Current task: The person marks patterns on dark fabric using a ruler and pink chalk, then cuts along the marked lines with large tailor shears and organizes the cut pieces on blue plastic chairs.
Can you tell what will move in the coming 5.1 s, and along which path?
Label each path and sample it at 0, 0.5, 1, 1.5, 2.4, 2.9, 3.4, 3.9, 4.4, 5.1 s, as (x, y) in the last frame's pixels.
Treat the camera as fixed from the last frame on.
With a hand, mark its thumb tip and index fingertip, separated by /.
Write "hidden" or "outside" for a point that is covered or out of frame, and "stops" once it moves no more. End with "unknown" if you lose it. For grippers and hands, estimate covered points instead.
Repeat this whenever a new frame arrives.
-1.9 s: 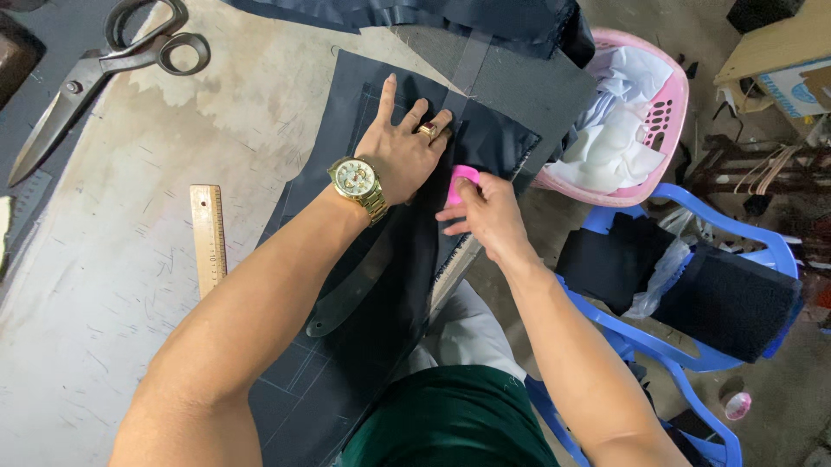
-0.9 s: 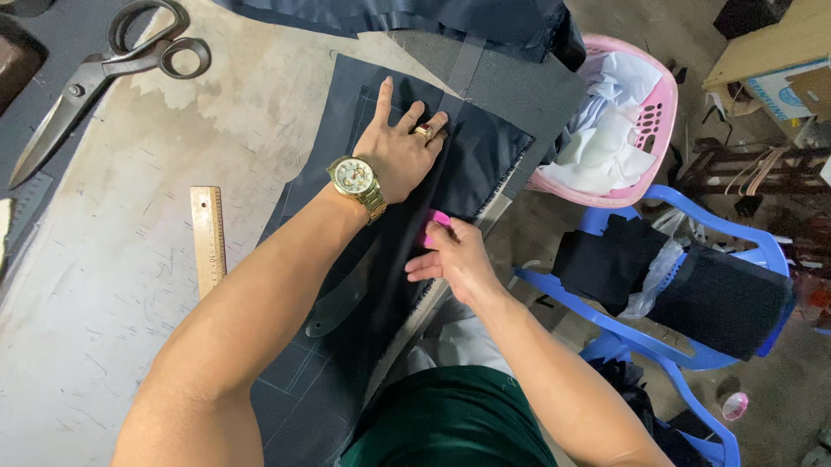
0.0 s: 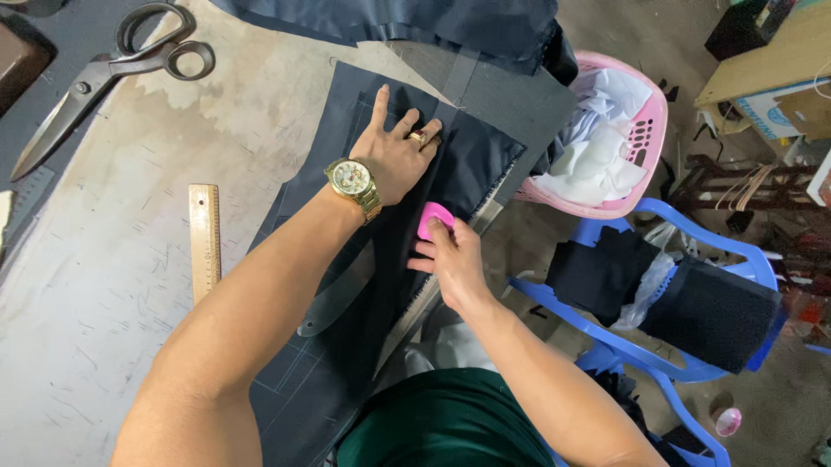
pink tailor's chalk: (434, 219) (433, 224) (433, 236) (446, 242) (439, 204) (368, 232) outside outside outside (442, 262)
wooden ruler: (205, 266) (205, 266) (205, 266) (205, 266) (205, 266) (205, 266) (205, 266) (205, 266) (205, 266) (193, 376)
clear plastic curved ruler: (409, 192) (409, 195) (411, 195) (409, 174) (395, 184) outside outside outside outside hidden
dark chalk-lined fabric pattern piece: (338, 331) (332, 334) (335, 335) (296, 335) stops
left hand: (403, 174)/(437, 142) (399, 179)/(438, 140) (402, 179)/(438, 143) (410, 178)/(436, 143) (387, 247)/(365, 236) outside outside outside outside (213, 404)/(189, 394)
right hand: (433, 219)/(428, 217) (424, 220)/(422, 219) (426, 234)/(420, 233) (448, 256)/(458, 252) (445, 213)/(429, 213) (363, 235)/(362, 231) outside outside outside (438, 266)/(437, 259)

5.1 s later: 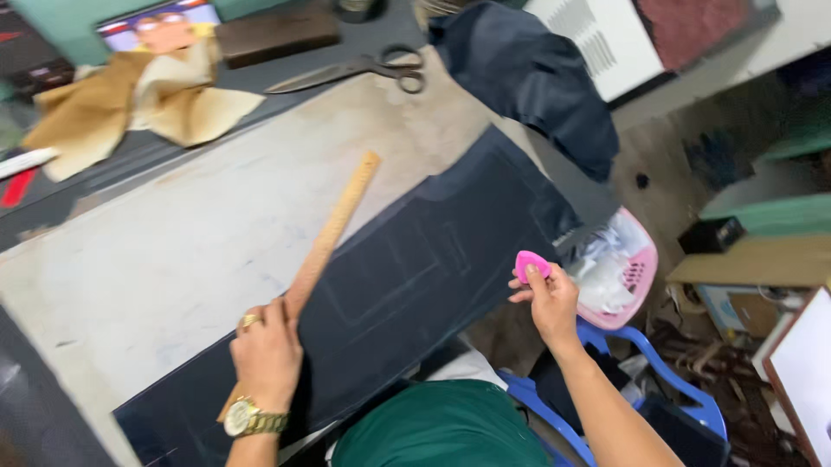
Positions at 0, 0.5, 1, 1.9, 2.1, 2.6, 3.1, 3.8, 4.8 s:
pink tailor's chalk: (531, 266) (581, 202) (584, 206) (568, 171) (561, 173) (547, 185) (540, 158) hidden (559, 263)
wooden ruler: (301, 285) (433, 208) (508, 200) (509, 193) (509, 193) (512, 198) (514, 202) (515, 204) (321, 279)
left hand: (292, 322)/(281, 303) (487, 262)/(473, 257) (538, 237)/(528, 229) (545, 232)/(532, 227) (545, 232)/(532, 227) (545, 234)/(531, 228) (547, 234)/(531, 228) (545, 234)/(530, 230) (329, 324)/(323, 317)
right hand: (531, 266)/(524, 266) (580, 199)/(573, 204) (579, 204)/(581, 214) (569, 170)/(560, 176) (562, 171)/(554, 176) (542, 189)/(540, 200) (538, 154)/(532, 162) (545, 219)/(547, 229) (555, 263)/(551, 261)

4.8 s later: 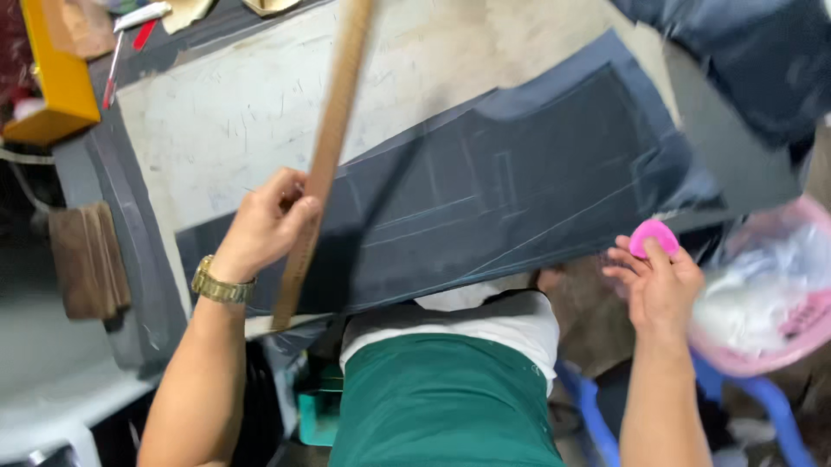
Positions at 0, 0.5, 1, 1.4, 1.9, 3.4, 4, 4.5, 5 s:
pink tailor's chalk: (653, 240) (469, 291) (438, 300) (424, 298) (416, 290) (419, 260) (388, 291) (366, 290) (341, 270)
wooden ruler: (325, 156) (350, 236) (350, 234) (344, 234) (341, 235) (338, 231) (322, 237) (301, 241) (301, 244)
dark chalk-lined fabric pattern piece: (422, 214) (422, 214) (422, 214) (422, 214) (422, 214) (398, 215) (377, 215) (367, 219) (360, 219)
left hand: (313, 201)/(311, 193) (324, 248)/(349, 223) (331, 241)/(360, 222) (327, 241)/(357, 221) (327, 241)/(358, 222) (320, 239)/(353, 220) (309, 241)/(342, 223) (284, 248)/(317, 228) (288, 249)/(319, 231)
right hand: (646, 238)/(644, 235) (464, 292)/(468, 289) (434, 296)/(434, 296) (419, 294)/(421, 295) (409, 287)/(415, 289) (404, 250)/(401, 251) (382, 284)/(395, 287) (361, 281)/(371, 282) (329, 262)/(329, 258)

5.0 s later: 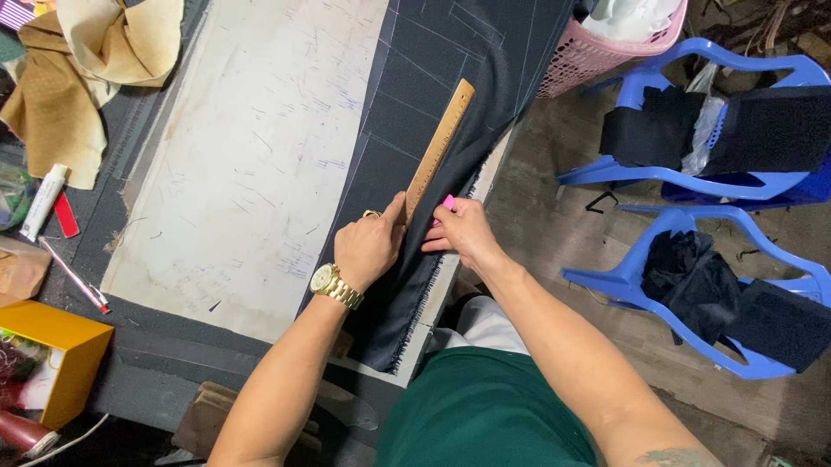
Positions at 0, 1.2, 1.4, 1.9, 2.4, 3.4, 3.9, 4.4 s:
pink tailor's chalk: (445, 208) (442, 247) (441, 246) (427, 242) (440, 230) (448, 261) (442, 271) (427, 281)
wooden ruler: (404, 218) (393, 233) (394, 232) (394, 235) (393, 236) (393, 245) stops
dark chalk-lined fabric pattern piece: (431, 143) (427, 153) (428, 152) (428, 154) (429, 152) (429, 161) stops
left hand: (401, 230)/(403, 197) (385, 250)/(390, 218) (385, 252)/(391, 219) (385, 253)/(390, 221) (386, 254)/(390, 222) (385, 262)/(386, 243) (378, 263)/(378, 245) (379, 264)/(378, 246)
right hand: (431, 212)/(426, 212) (437, 243)/(434, 242) (436, 245)/(432, 245) (418, 245)/(412, 246) (432, 232)/(426, 229) (446, 260)/(442, 258) (440, 268)/(436, 267) (425, 280)/(422, 278)

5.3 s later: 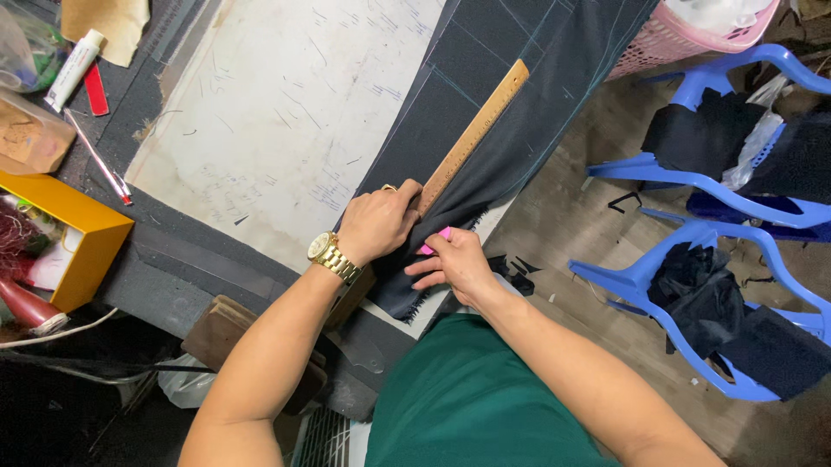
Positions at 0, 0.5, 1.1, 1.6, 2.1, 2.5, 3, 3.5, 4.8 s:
pink tailor's chalk: (436, 241) (462, 273) outside outside outside outside outside outside outside
wooden ruler: (426, 197) (427, 195) (318, 162) (314, 143) (314, 143) (314, 143) (314, 143) (314, 143) (313, 65)
dark chalk-lined fabric pattern piece: (478, 123) (484, 105) (484, 105) (498, 77) (527, 48) (486, 82) (648, 31) (817, 91) hidden
left hand: (414, 216)/(411, 201) (415, 209)/(416, 193) (305, 190)/(293, 184) (383, 263)/(378, 283) (508, 91)/(499, 99) (496, 114)/(469, 122) (737, 76)/(729, 52) (759, 69)/(744, 62) (398, 81)/(393, 90)
right hand: (428, 240)/(420, 244) (447, 277)/(442, 285) outside outside outside (556, 6)/outside (748, 16)/(717, 19) outside outside

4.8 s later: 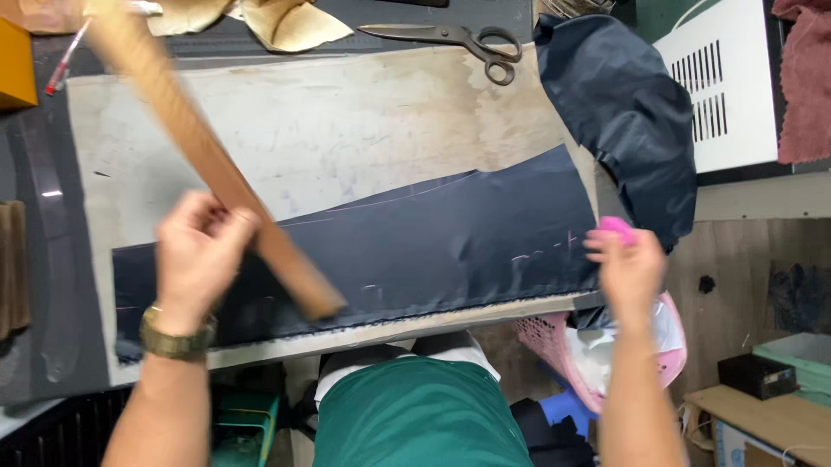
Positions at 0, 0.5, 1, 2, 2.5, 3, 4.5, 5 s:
pink tailor's chalk: (615, 231) (488, 196) (488, 140) (461, 159) (435, 168) (430, 169) (381, 185) (356, 193)
wooden ruler: (208, 156) (354, 265) (355, 230) (356, 228) (348, 229) (339, 229) (306, 232) (300, 233)
left hand: (252, 213)/(240, 215) (379, 264)/(368, 266) (357, 224)/(345, 239) (356, 221)/(345, 236) (356, 220)/(346, 234) (347, 221)/(338, 235) (324, 221)/(316, 233) (325, 223)/(316, 235)
right hand: (610, 235)/(608, 228) (480, 204)/(481, 201) (486, 146)/(477, 145) (467, 164)/(458, 162) (442, 172)/(433, 172) (435, 174)/(430, 173) (389, 191)/(386, 186) (364, 198)/(362, 194)

